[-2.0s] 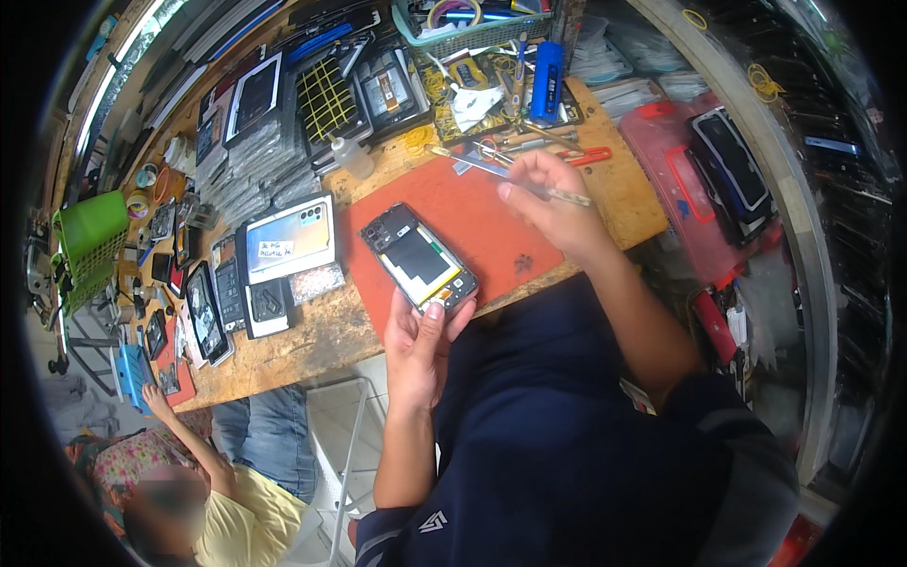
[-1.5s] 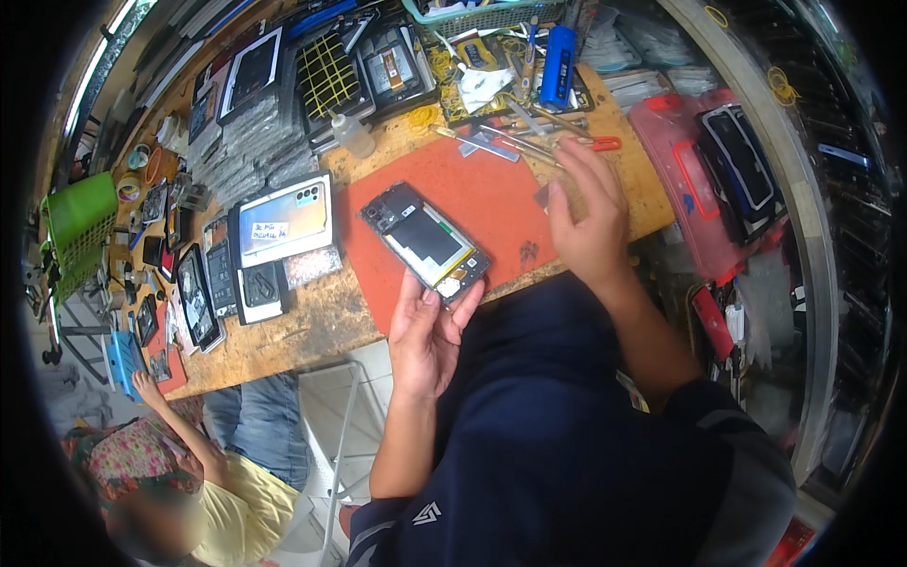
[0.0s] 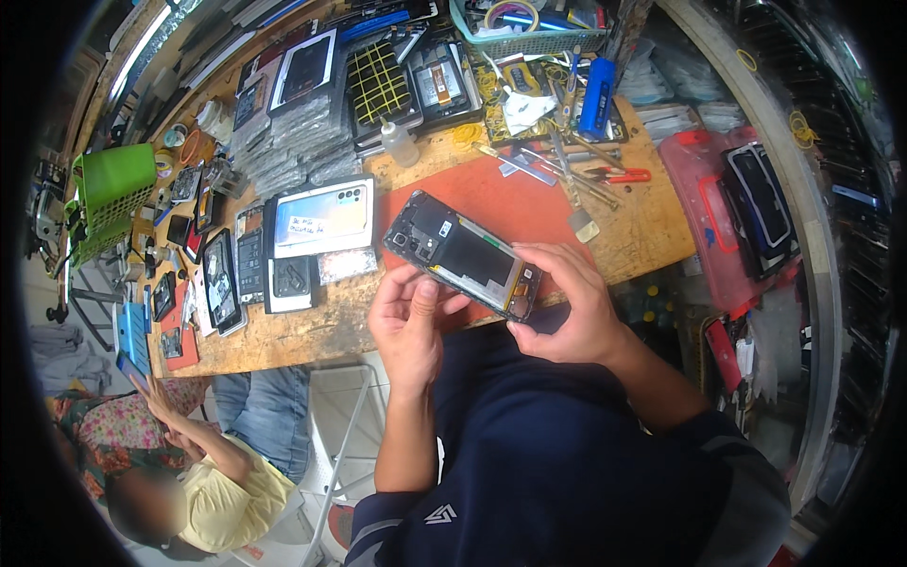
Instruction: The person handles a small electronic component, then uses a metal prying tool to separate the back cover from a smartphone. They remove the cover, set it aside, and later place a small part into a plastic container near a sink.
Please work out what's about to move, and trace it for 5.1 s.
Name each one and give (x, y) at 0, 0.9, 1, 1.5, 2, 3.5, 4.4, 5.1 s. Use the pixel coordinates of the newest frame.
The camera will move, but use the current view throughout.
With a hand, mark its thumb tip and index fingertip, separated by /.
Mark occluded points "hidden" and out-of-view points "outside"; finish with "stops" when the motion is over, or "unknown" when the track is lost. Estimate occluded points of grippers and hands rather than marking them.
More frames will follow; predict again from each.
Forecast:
opened smartphone without back cover: (463, 255) (461, 235) (460, 233) (455, 233) (479, 243) hidden hidden hidden
left hand: (425, 279)/(427, 263) (457, 372)/(453, 393) (429, 369)/(421, 381) (427, 437)/(455, 399) (440, 456)/(459, 402) outside outside outside
right hand: (521, 321)/(520, 251) (500, 280)/(507, 218) (498, 275)/(507, 218) (496, 278)/(508, 229) (510, 300)/(523, 232) outside outside unknown

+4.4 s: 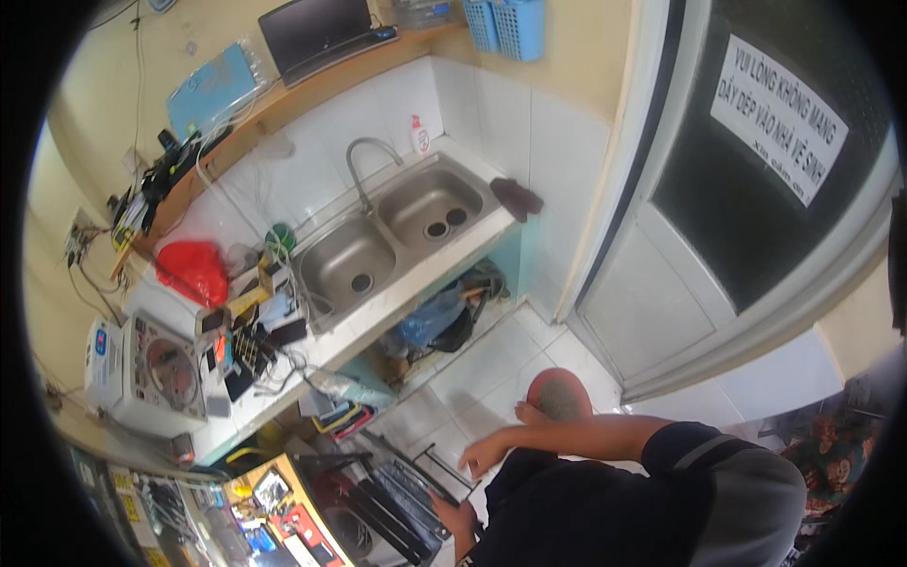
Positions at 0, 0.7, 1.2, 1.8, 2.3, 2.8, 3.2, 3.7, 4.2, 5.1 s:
clear lidded box full of phone screens: (422, 6) (422, 6) outside outside outside (329, 99) (348, 301) (326, 351) (295, 320) (295, 320)
left hand: (463, 504)/(425, 489) (402, 443)/(375, 437) (365, 338)/(362, 328) (363, 191)/(367, 183) (343, 101)/(346, 91) (234, 136)/(256, 140) (312, 353)/(321, 356) (304, 394)/(314, 405) (281, 404)/(271, 408) (335, 276)/(335, 267)
right hand: (469, 480)/(469, 473) outside outside outside outside (435, 46)/(429, 53) (377, 265)/(374, 265) (350, 326)/(356, 326) (342, 166)/(346, 170) outside/(453, 4)

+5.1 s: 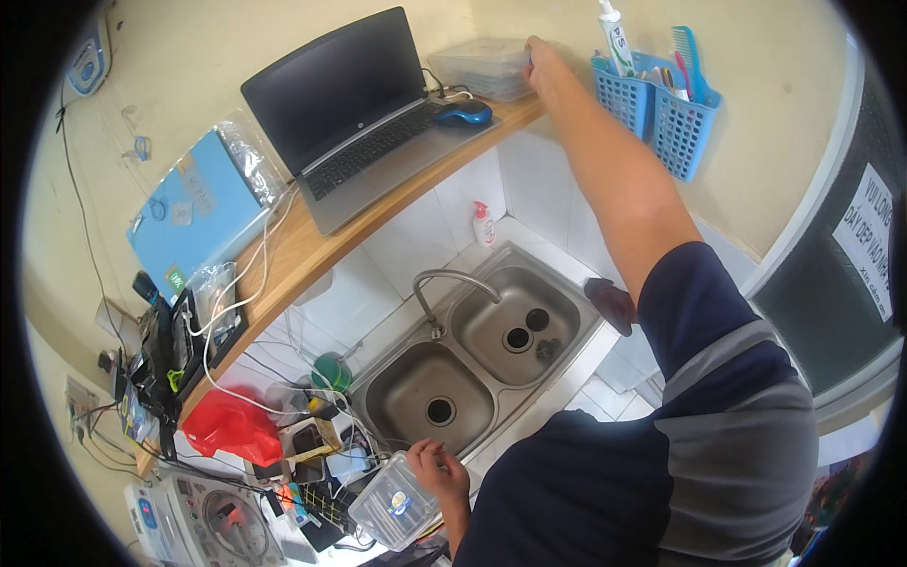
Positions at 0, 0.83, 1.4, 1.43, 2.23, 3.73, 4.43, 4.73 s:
clear plastic box with bubble-wrapped parts: (485, 74) (387, 468) (412, 506) (410, 506) (392, 502) stops
clear plastic lid with oval sticker: (483, 54) (373, 466) (403, 504) (402, 504) (372, 504) (312, 452) stops
left hand: (439, 452)/(439, 446) (336, 540)/(344, 525) (371, 542)/(390, 543) (368, 543)/(386, 542) (364, 562)/(364, 558) (351, 515)/(344, 507) stops
right hand: (522, 38)/(532, 51) (474, 398)/(470, 387) (441, 458)/(435, 455) (439, 458)/(433, 453) (376, 435)/(381, 435) (394, 456)/(394, 459) stops

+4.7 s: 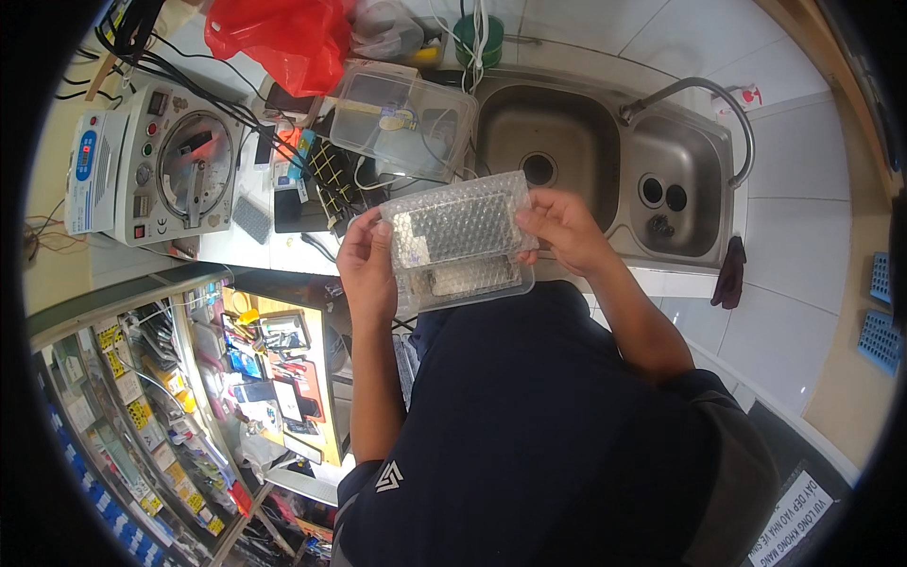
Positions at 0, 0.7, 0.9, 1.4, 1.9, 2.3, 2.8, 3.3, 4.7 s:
clear plastic box with bubble-wrapped parts: (461, 281) (461, 281) (461, 281) (461, 281) (461, 281) (461, 281) (461, 281) (443, 258) (508, 265)
clear plastic lid with oval sticker: (402, 120) (402, 120) (396, 117) (418, 58) (525, 143) (553, 130) (545, 149) (444, 249) (484, 244)
bubble-wrapped phone screen: (455, 223) (399, 195) (304, 196) (389, 169) (408, 153) stops
left hand: (383, 223)/(382, 209) (351, 226)/(345, 213) (293, 241)/(282, 234) (359, 192)/(353, 174) (368, 193)/(370, 178) (420, 232)/(417, 223) (411, 228)/(408, 222) (359, 262)/(352, 252) (353, 247)/(376, 219)
right hand: (518, 212)/(507, 219) (484, 172)/(479, 165) (470, 112)/(486, 96) (514, 69)/(515, 57) (627, 143)/(623, 130) (652, 142)/(647, 131) (638, 153)/(632, 140) (498, 195)/(510, 170) (557, 242)/(557, 194)

